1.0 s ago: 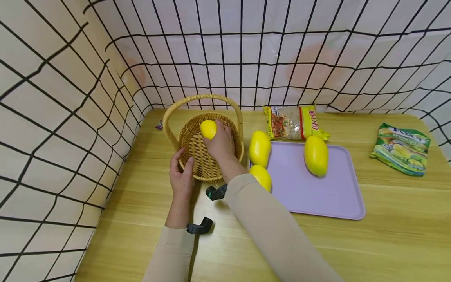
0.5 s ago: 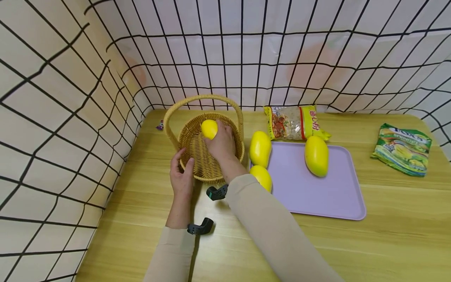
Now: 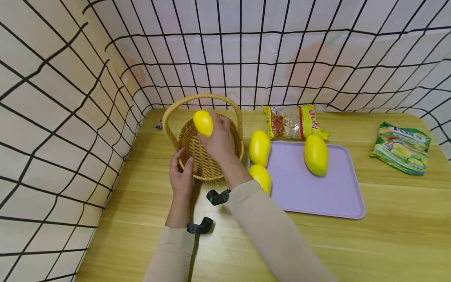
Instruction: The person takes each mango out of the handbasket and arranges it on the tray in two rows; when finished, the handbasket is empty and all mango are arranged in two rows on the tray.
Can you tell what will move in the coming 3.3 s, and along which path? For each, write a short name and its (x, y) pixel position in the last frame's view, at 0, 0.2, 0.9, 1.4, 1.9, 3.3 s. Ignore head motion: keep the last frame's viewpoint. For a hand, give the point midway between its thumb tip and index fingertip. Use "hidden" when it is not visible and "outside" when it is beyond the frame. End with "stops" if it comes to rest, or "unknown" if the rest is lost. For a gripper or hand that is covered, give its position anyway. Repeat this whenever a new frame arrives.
yellow mango: (204, 124) (203, 125) (223, 151) (272, 152) (303, 169) (313, 190)
right hand: (208, 123) (206, 125) (224, 151) (269, 150) (300, 160) (308, 178)

